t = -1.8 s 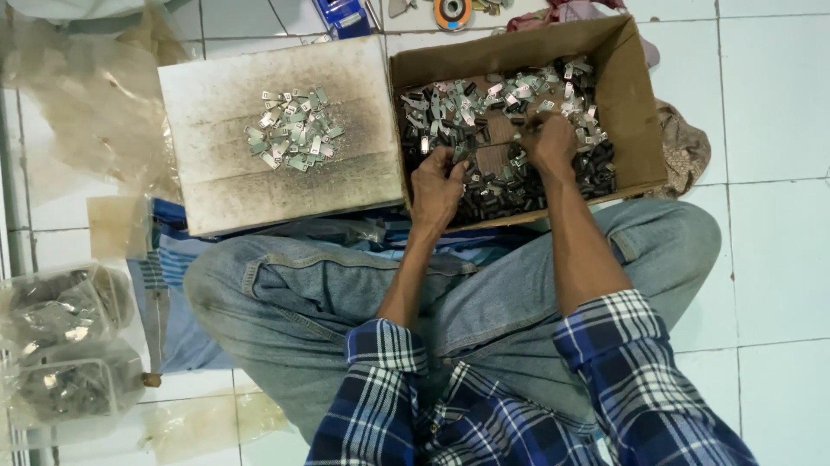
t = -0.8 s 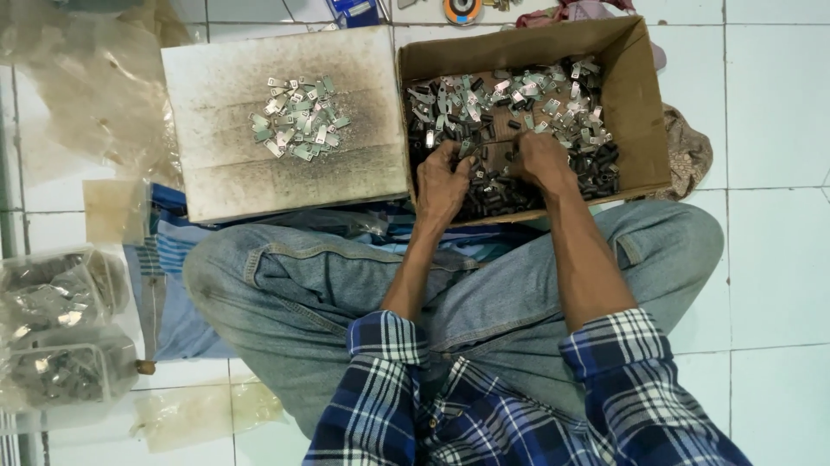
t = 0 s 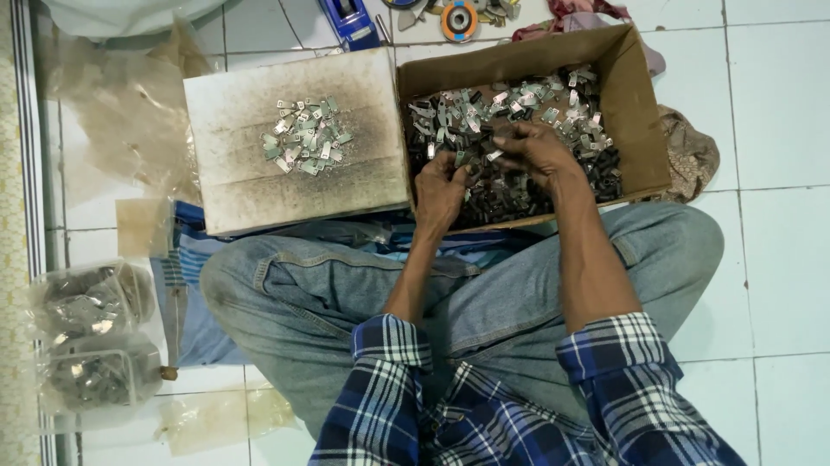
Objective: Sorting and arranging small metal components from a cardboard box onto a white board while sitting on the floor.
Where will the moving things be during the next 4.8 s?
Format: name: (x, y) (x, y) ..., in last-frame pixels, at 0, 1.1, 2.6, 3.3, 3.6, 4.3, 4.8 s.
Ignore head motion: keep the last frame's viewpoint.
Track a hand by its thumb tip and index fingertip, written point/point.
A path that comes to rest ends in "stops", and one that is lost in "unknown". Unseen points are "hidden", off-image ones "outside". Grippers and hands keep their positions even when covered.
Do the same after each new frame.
pile of small silver metal tabs: (307, 135) (307, 135) (276, 123) (303, 139) stops
left hand: (467, 167)/(468, 162) (466, 171)/(467, 163) (251, 149)/(225, 136) (262, 169)/(224, 159) (456, 206)/(469, 165) (466, 195)/(471, 163) (455, 158)/(460, 135)
right hand: (494, 140)/(500, 136) (495, 144)/(503, 130) (295, 132)/(290, 105) (443, 135)/(446, 121) (483, 150)/(486, 147) (468, 130)/(476, 111) (476, 135)/(482, 127)

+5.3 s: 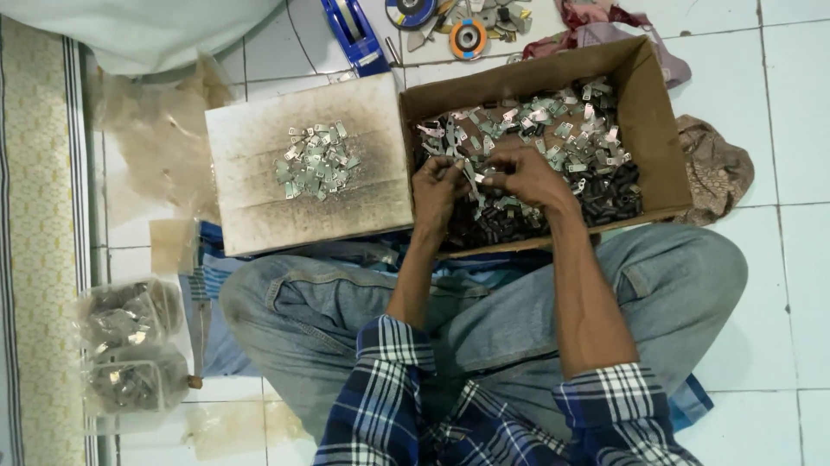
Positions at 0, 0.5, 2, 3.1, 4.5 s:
right hand: (486, 184)/(483, 170) (484, 175)/(487, 157) (497, 206)/(487, 195) (475, 177)/(471, 152) (488, 200)/(488, 190)

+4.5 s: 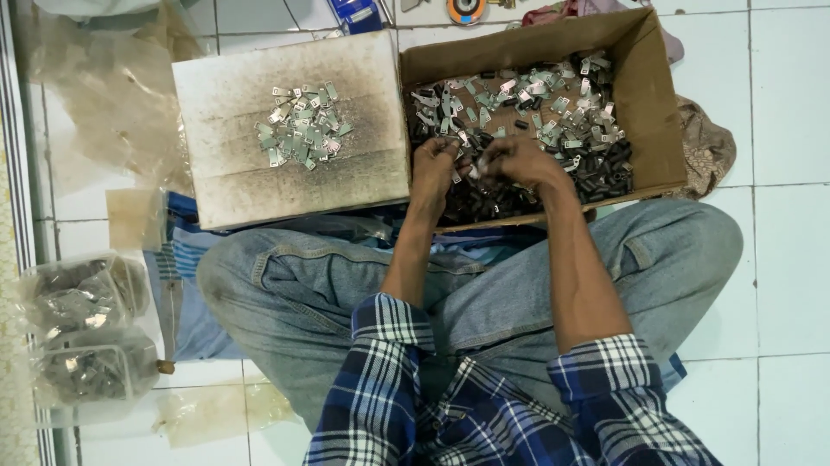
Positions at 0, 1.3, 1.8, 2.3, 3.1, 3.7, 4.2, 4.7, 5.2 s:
handful of shiny metal tabs: (467, 163) (449, 172) (445, 172) (450, 164) (457, 174) (459, 166) (452, 163) (465, 152) (474, 145)
left hand: (453, 142)/(453, 142) (457, 150)/(458, 156) (449, 156)/(450, 160) (454, 153)/(453, 155) (457, 157)/(457, 159) (455, 139)/(460, 140) (451, 121)/(459, 126) (453, 122)/(460, 117) (481, 131)/(474, 117)
right hand: (482, 175)/(482, 165) (470, 122)/(479, 110) (484, 110)/(488, 85) (493, 113)/(496, 93) (521, 99)/(523, 88) (498, 114)/(506, 106) (473, 156)/(479, 151) (486, 148)/(482, 146) (490, 152)/(493, 145)

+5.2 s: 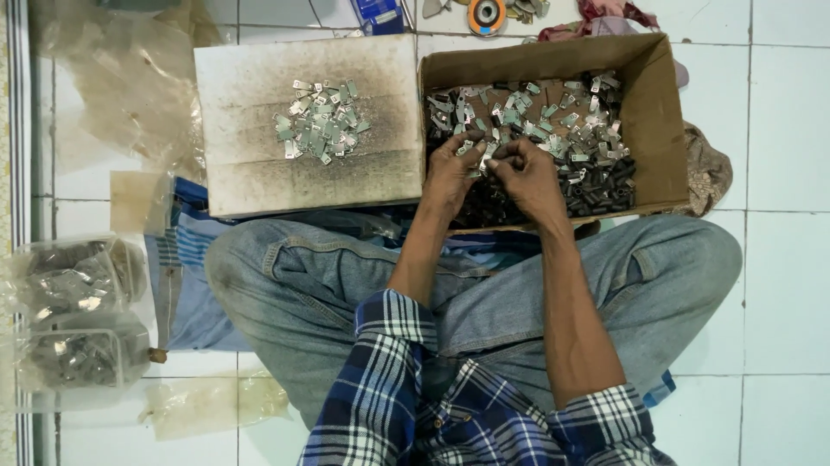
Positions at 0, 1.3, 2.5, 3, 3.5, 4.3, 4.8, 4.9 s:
handful of shiny metal tabs: (479, 155) (474, 162) (480, 161) (482, 164) (480, 163) (482, 171) stops
left hand: (488, 143)/(480, 129) (468, 149)/(471, 138) (465, 153)/(471, 142) (465, 153)/(470, 141) (468, 153)/(474, 142) (474, 155)/(474, 148) stops
right hand: (494, 163)/(498, 157) (507, 161)/(489, 149) (522, 151)/(532, 139) (538, 174)/(541, 182) (524, 173)/(529, 183) (504, 161)/(511, 153) (505, 155)/(516, 152) (507, 152)/(518, 149)

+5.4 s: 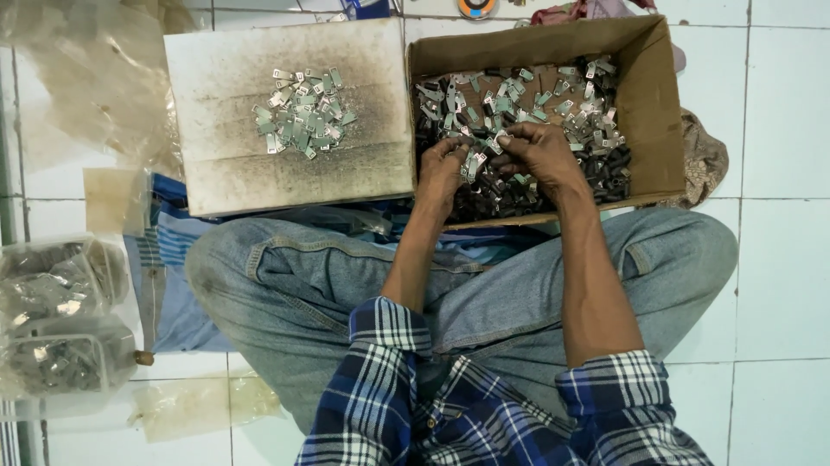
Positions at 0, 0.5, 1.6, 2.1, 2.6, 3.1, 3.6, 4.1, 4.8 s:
pile of small silver metal tabs: (305, 113) (305, 113) (305, 113) (315, 101) (322, 104) (325, 102) (325, 106) (326, 117) (322, 104)
handful of shiny metal tabs: (473, 162) (471, 160) (366, 137) hidden hidden hidden hidden hidden hidden
left hand: (465, 145)/(468, 138) (471, 148)/(471, 138) (353, 131)/(345, 104) (300, 120)/(268, 91) (257, 142)/(240, 114) (272, 132)/(245, 110) (325, 125)/(260, 114) (275, 154)/(255, 122) (367, 183)/(331, 150)
right hand: (498, 139)/(501, 138) (491, 141)/(490, 140) (373, 118)/(377, 111) (343, 123)/(341, 90) (355, 115)/(349, 90) (349, 113)/(348, 92) (348, 128)/(341, 107) (362, 143)/(356, 111) (371, 133)/(366, 110)

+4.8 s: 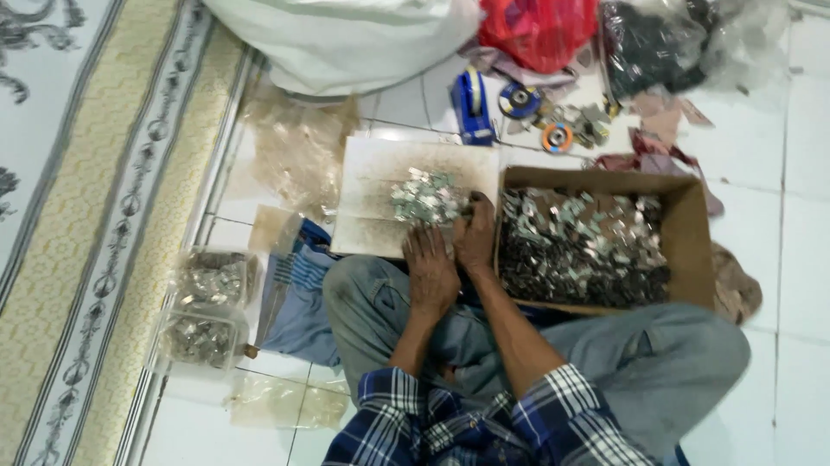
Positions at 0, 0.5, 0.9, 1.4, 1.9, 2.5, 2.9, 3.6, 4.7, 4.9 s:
left hand: (454, 249)/(435, 223) (450, 251)/(437, 221) (537, 261)/(550, 234) (537, 273)/(535, 278) (534, 268)/(535, 262) (545, 244)/(544, 233) (547, 244)/(545, 236) (547, 237)/(543, 231) stops
right hand: (464, 217)/(464, 202) (459, 225)/(460, 197) (591, 244)/(594, 239) (564, 266)/(577, 267) (551, 274)/(552, 270) (562, 241)/(562, 235) (558, 240)/(559, 233) stops

